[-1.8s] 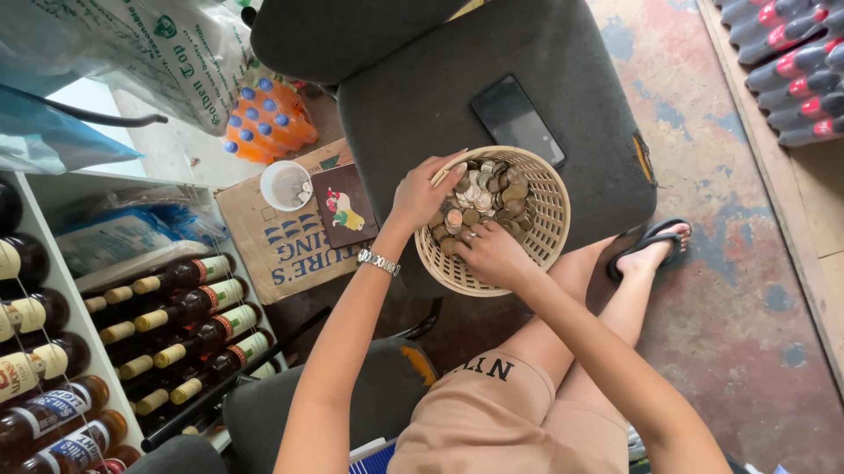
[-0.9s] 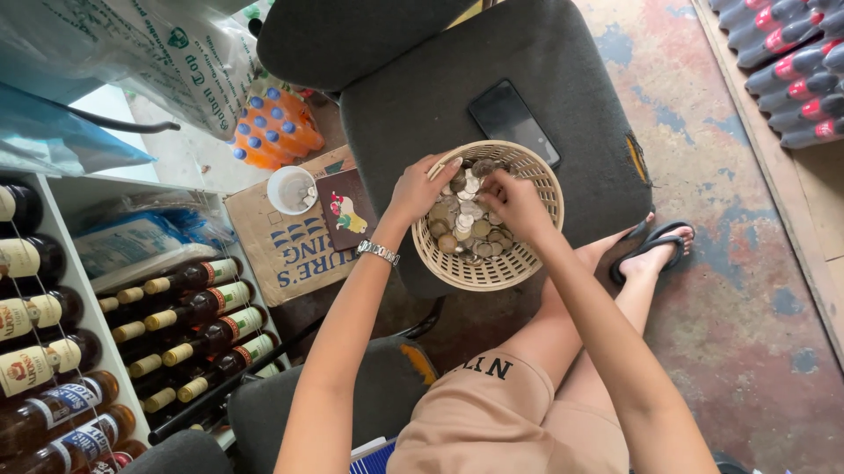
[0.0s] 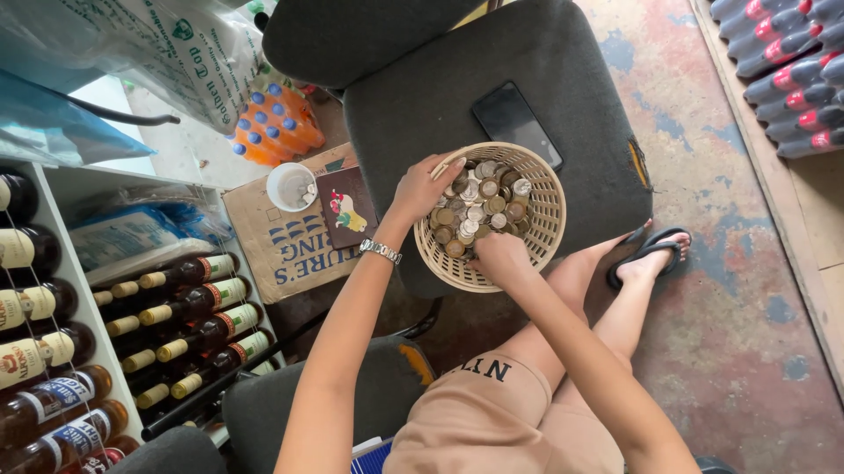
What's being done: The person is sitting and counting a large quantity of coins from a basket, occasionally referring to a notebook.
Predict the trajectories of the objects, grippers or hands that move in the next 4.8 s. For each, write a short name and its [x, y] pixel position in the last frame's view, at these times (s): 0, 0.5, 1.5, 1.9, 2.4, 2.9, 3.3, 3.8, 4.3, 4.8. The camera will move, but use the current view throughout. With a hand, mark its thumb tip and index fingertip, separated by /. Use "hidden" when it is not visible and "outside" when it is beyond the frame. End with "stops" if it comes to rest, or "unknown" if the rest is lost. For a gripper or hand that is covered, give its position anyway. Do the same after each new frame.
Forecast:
right hand: [471, 266]/[486, 259] [478, 259]/[472, 254] [456, 239]/[472, 222] [465, 189]/[483, 186] [466, 251]/[471, 239] [487, 206]/[492, 200] [465, 222]/[465, 209] [462, 237]/[465, 227] [475, 219]/[495, 209] [592, 145]/[591, 171]

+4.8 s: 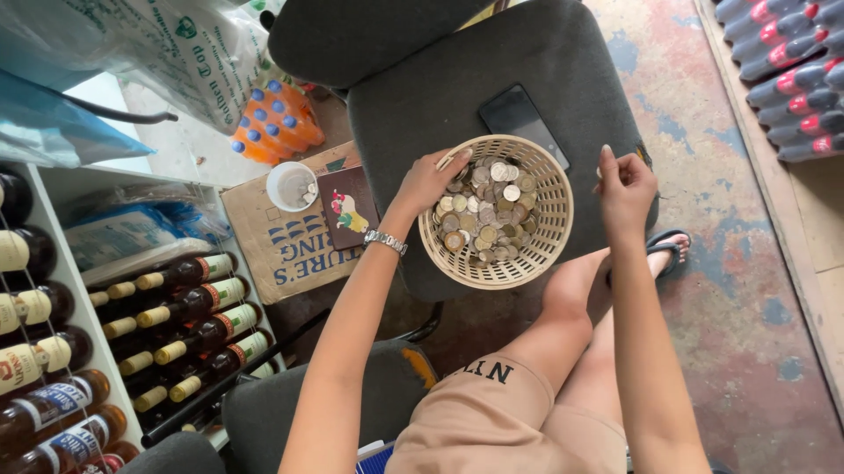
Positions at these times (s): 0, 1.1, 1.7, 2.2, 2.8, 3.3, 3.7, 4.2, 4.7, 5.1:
right hand: [604, 148]/[601, 175] [459, 255]/[447, 230] [496, 230]/[499, 218] [442, 242]/[439, 234] [477, 265]/[483, 264] [446, 246]/[437, 214] [448, 230]/[437, 208] [500, 200]/[498, 192] [473, 244]/[462, 212] [494, 238]/[483, 203]

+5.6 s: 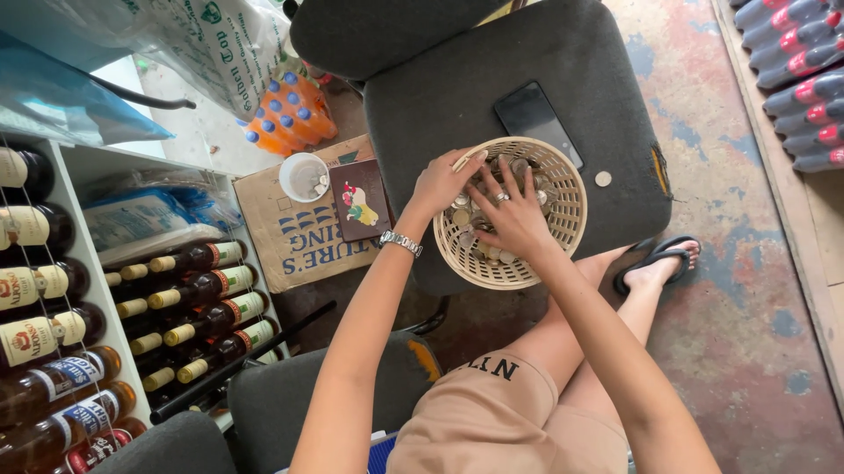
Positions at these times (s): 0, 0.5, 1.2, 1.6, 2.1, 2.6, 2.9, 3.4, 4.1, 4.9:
woven beige basket of coins: [510, 213] [511, 213] [511, 212] [510, 212] [510, 215] [510, 213] [508, 214] [508, 215] [508, 215] [475, 200]
left hand: [486, 156]/[483, 151] [487, 151]/[483, 149] [486, 152]/[480, 149] [487, 148]/[482, 145] [486, 154]/[484, 151] [485, 153]/[480, 152] [486, 152]/[479, 152] [482, 155]/[480, 151] [481, 154]/[479, 151] [407, 183]/[406, 178]
right hand: [479, 236]/[466, 184] [476, 227]/[479, 219] [497, 260]/[479, 230] [489, 220]/[494, 201] [519, 223]/[521, 215] [524, 212]/[531, 171] [501, 227]/[502, 189] [525, 219]/[539, 193] [469, 224]/[475, 188] [490, 196]/[521, 168]

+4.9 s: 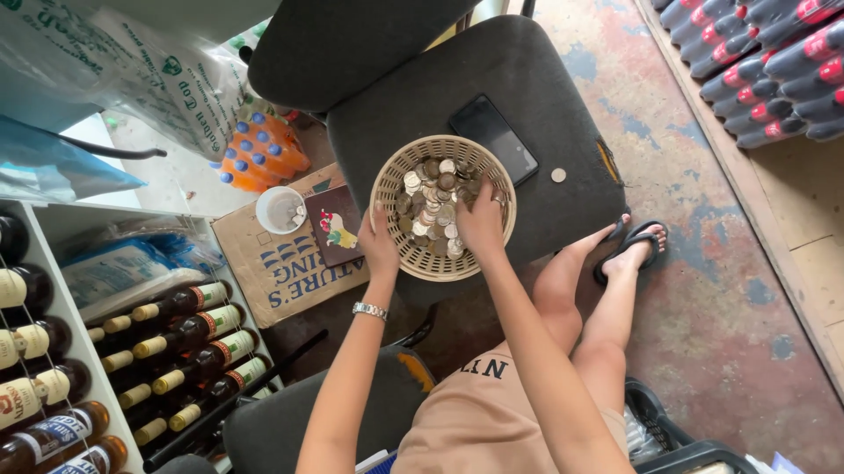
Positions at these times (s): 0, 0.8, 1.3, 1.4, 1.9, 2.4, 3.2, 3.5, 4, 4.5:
woven beige basket of coins: [443, 208] [468, 218] [435, 223] [436, 224] [436, 222] [434, 222] [429, 216] [425, 221] [438, 214] [472, 202]
black smartphone: [493, 141] [493, 141] [493, 141] [493, 141] [493, 141] [493, 141] [493, 141] [493, 141] [491, 140] [371, 298]
left hand: [376, 200]/[376, 196] [407, 214]/[403, 200] [374, 235]/[368, 232] [373, 234]/[366, 232] [372, 243]/[374, 234] [370, 241]/[372, 235] [383, 236]/[366, 231] [374, 234]/[358, 239] [376, 236]/[377, 225] [410, 245]/[376, 218]
right hand: [457, 203]/[482, 174] [464, 230]/[484, 190] [414, 250]/[405, 214] [410, 243]/[407, 212] [416, 218]/[418, 203] [430, 211]/[424, 196] [454, 189]/[460, 190] [471, 160]/[484, 110] [478, 147]/[475, 112] [385, 303]/[340, 264]

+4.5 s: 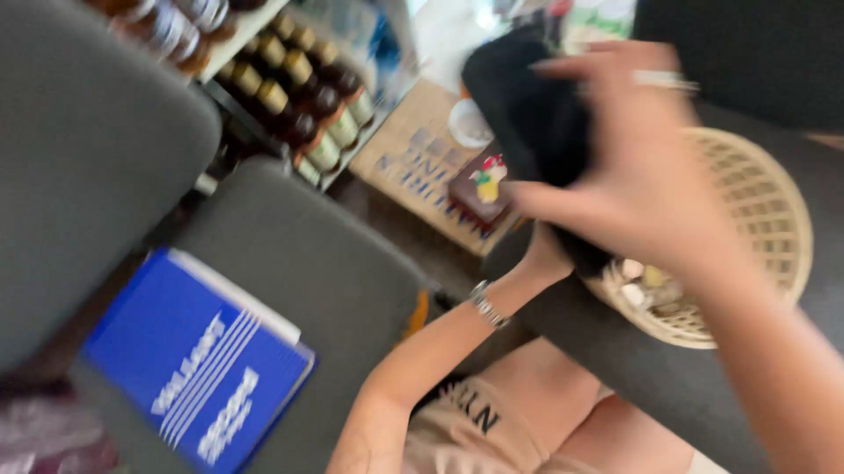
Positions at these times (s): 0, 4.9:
right hand: [537, 170]/[573, 69] outside

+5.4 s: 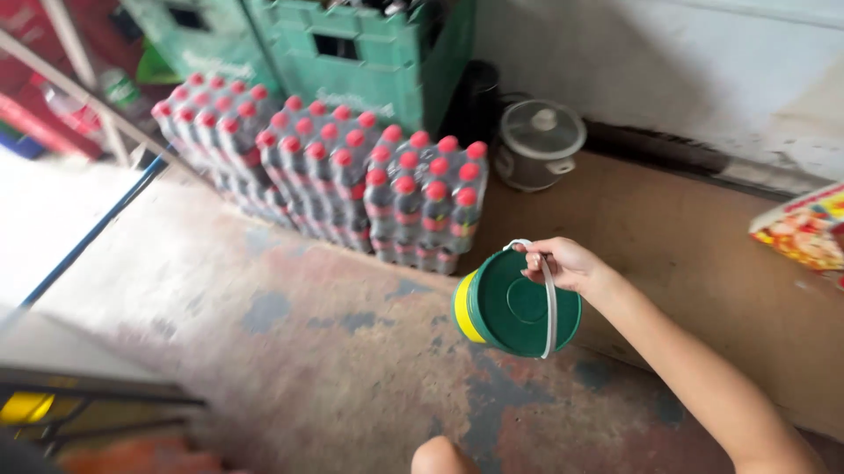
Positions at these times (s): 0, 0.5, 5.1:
green lidded bucket with white handle: [517, 303] [446, 334] hidden
right hand: [526, 245]/[519, 249] [464, 287]/[465, 285] outside

